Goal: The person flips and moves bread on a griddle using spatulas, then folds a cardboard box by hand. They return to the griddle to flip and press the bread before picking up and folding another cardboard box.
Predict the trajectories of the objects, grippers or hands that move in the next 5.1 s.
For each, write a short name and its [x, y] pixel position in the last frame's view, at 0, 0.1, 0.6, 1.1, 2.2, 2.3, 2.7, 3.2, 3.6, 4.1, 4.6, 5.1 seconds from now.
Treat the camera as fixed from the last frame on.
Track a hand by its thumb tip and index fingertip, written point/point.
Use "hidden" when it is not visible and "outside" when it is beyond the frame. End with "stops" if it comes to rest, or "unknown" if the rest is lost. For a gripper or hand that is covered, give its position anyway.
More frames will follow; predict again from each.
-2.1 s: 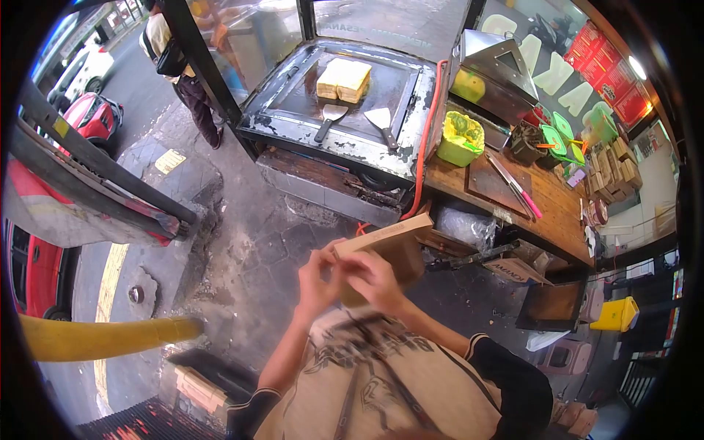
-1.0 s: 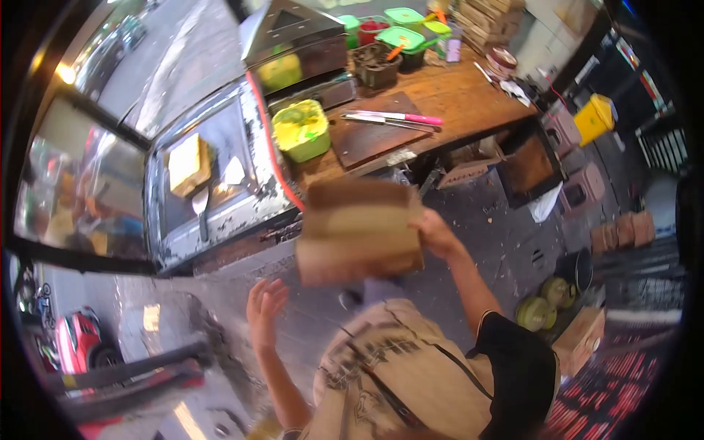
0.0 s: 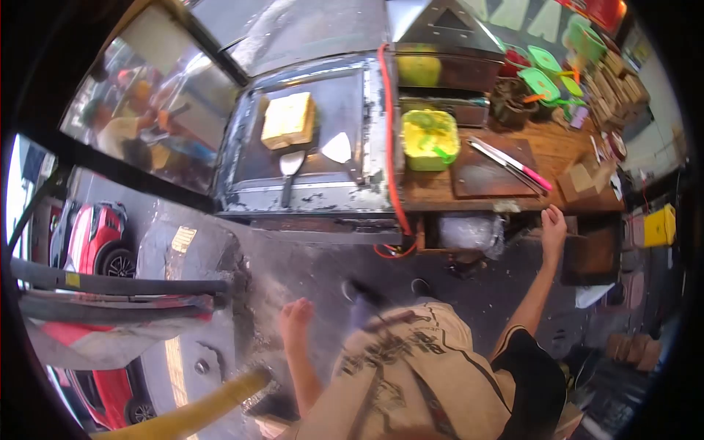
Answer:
black-handled metal spatula: [289, 174] [289, 174] [289, 174] [288, 174] [235, 196] [230, 199] [222, 199] [215, 197] [217, 183] [245, 185] [254, 186] [255, 185]
wide triangular metal spatula: [343, 155] [343, 155] [343, 155] [340, 156] [259, 121] [253, 127] [250, 133] [241, 172] [274, 154] [304, 152] [331, 130] [324, 114]
left hand: [297, 303]/[299, 302] [280, 297]/[282, 297] [254, 265]/[259, 267] [279, 204]/[266, 196] [218, 214]/[220, 213] [214, 220]/[215, 219] [202, 219]/[207, 219] [196, 214]/[200, 214] [201, 199]/[204, 198] [232, 197]/[233, 197] [244, 200]/[245, 202] [246, 199]/[246, 202]
right hand: [544, 212]/[550, 206] [525, 204]/[528, 197] [339, 204]/[345, 192] [346, 183]/[352, 170] [248, 118]/[253, 116] [243, 137]/[248, 135] [236, 124]/[244, 123] [232, 175]/[236, 167] [271, 142]/[269, 142] [296, 164]/[303, 160] [330, 131]/[335, 127] [319, 116]/[320, 117]

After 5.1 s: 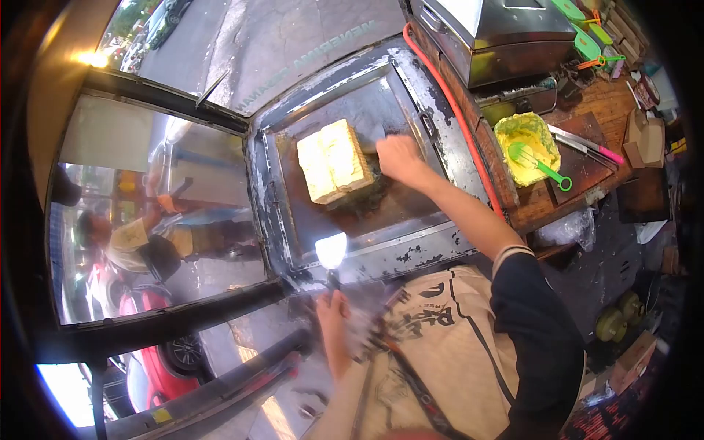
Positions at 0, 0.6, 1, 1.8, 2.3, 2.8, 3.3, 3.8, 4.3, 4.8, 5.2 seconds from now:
black-handled metal spatula: [331, 263] [335, 257] [345, 248] [355, 226] [357, 223] [355, 220] [343, 221] [338, 221] [312, 245] [285, 213] [305, 218]
wide triangular metal spatula: [380, 143] [406, 190] [398, 196] [384, 229] [381, 241] [382, 241] [376, 242] [364, 246] [379, 198] [366, 179] [375, 198]
buttered bread loaf: [318, 168] [318, 168] [318, 168] [318, 168] [318, 168] [318, 168] [318, 168] [318, 168] [318, 168] [318, 168] [327, 180]
left hand: [337, 292]/[336, 292] [339, 283]/[338, 283] [346, 283]/[339, 273] [362, 265]/[353, 254] [363, 255]/[354, 242] [359, 256]/[350, 241] [358, 253]/[349, 246] [351, 252]/[342, 246] [324, 272]/[318, 267] [293, 236]/[287, 228] [311, 246]/[302, 235]
right hand: [385, 154]/[386, 155] [422, 207]/[426, 196] [417, 207]/[419, 193] [408, 242]/[410, 232] [406, 262]/[411, 249] [406, 262]/[410, 249] [402, 261]/[405, 250] [389, 264]/[393, 252] [400, 218]/[404, 206] [380, 194]/[383, 197] [390, 222]/[391, 222]

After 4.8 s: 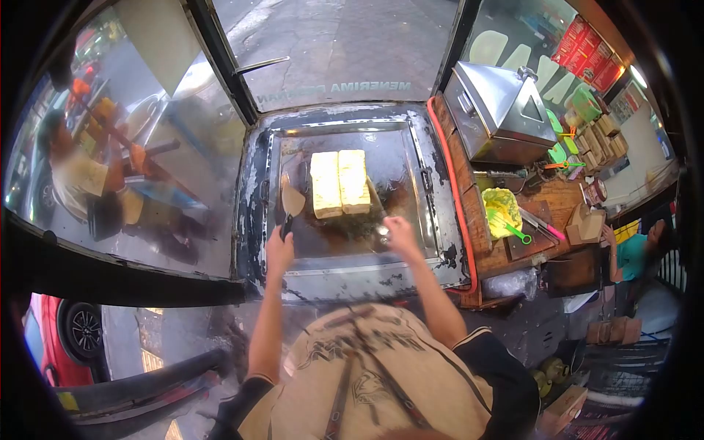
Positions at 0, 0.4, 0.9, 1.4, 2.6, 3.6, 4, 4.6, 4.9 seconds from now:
black-handled metal spatula: [290, 210] [310, 222] [312, 232] [285, 180] [308, 228] [285, 204] [292, 210] [322, 177] [346, 184]
wide triangular metal spatula: [376, 205] [383, 221] [376, 222] [369, 184] [397, 242] [352, 224] [339, 221] [385, 203] [394, 197]
buttered bread loaf: [326, 185] [331, 196] [327, 181] [321, 159] [337, 202] [307, 205] [311, 202] [310, 179] [310, 179]
buttered bread loaf: [354, 181] [360, 192] [355, 177] [348, 157] [373, 196] [366, 160] [366, 160] [356, 169] [376, 184]
left hand: [292, 235]/[284, 227] [307, 250]/[300, 237] [311, 256]/[304, 244] [282, 203]/[276, 194] [294, 252]/[287, 242] [271, 225]/[268, 216] [288, 229]/[281, 220] [318, 189]/[312, 183] [337, 200]/[332, 194]
right hand: [386, 220]/[385, 224] [392, 244]/[390, 246] [384, 242]/[385, 243] [378, 195]/[378, 198] [413, 265]/[413, 265] [364, 243]/[369, 229] [348, 233]/[349, 235] [400, 208]/[403, 203] [401, 214]/[404, 203]

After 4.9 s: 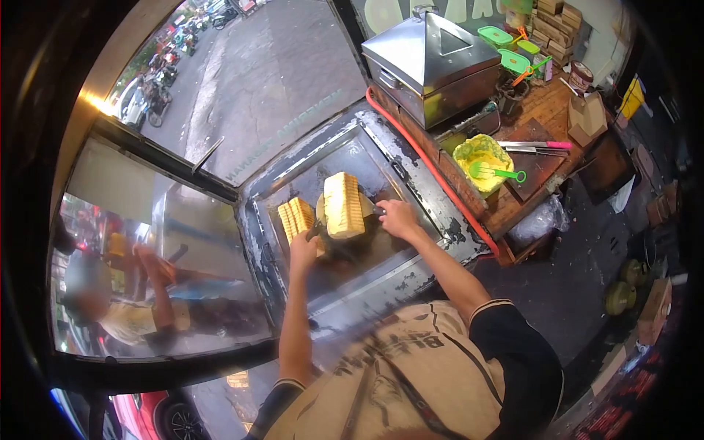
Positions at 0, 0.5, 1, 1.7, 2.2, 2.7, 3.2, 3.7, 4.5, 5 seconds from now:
black-handled metal spatula: [319, 219] [267, 251] [298, 247] [319, 273] [308, 317] [291, 335] [304, 319] [321, 293] [324, 288] [324, 288]
wide triangular metal spatula: [368, 207] [374, 192] [350, 203] [363, 247] [282, 234] [298, 269] [357, 270] [382, 257] stops
left hand: [317, 237]/[313, 233] [267, 268]/[265, 260] [299, 266]/[295, 261] [316, 296]/[319, 295] [307, 344]/[309, 341] [287, 364]/[290, 360] [299, 343]/[302, 344] [324, 327]/[322, 322] [305, 307]/[293, 308] [280, 404]/[265, 408]
right hand: [382, 218]/[380, 206] [395, 204]/[392, 191] [363, 216]/[359, 210] [373, 263]/[376, 249] [275, 237]/[281, 233] [307, 285]/[305, 281] [358, 286]/[362, 278] [404, 273]/[403, 265] unknown

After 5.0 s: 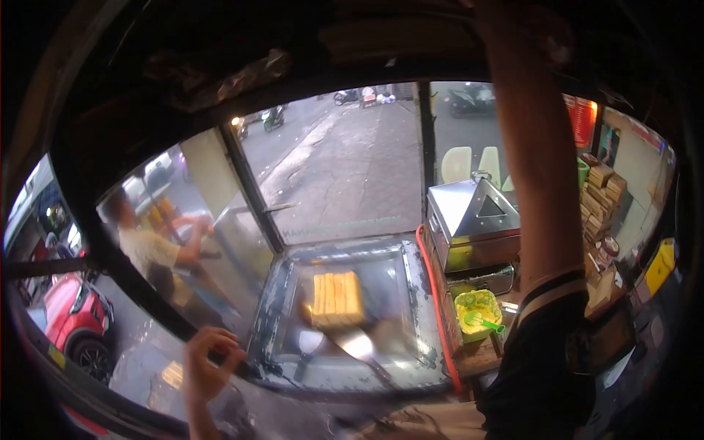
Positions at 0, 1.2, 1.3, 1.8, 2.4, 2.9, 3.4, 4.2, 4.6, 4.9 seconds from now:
brown cardboard box: hidden hidden hidden [311, 328] outside outside outside outside stops
left hand: [242, 355]/[233, 348] outside outside [398, 438]/[398, 410] outside outside outside outside outside outside
right hand: [404, 4]/outside outside [449, 8]/outside [353, 396]/[351, 376] outside outside outside outside outside outside

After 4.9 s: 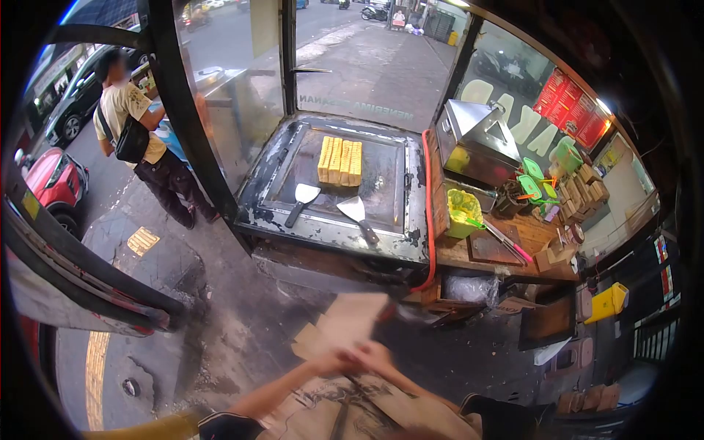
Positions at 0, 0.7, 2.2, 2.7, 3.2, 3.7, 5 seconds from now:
brown cardboard box: [343, 326] [308, 323] [308, 317] [300, 307] [336, 312] [334, 320] [336, 323]
left hand: [354, 365]/[360, 361] [325, 300]/[314, 296] [327, 322]/[317, 307] [333, 336]/[333, 326] [355, 345]/[354, 331] [334, 306]/[327, 300] [353, 327]/[350, 326]
right hand: [351, 352]/[356, 353] [337, 341]/[338, 341] [349, 331]/[352, 331] [348, 327]/[351, 325] [351, 320]/[358, 312] [353, 314]/[355, 310] [363, 325]/[365, 322]

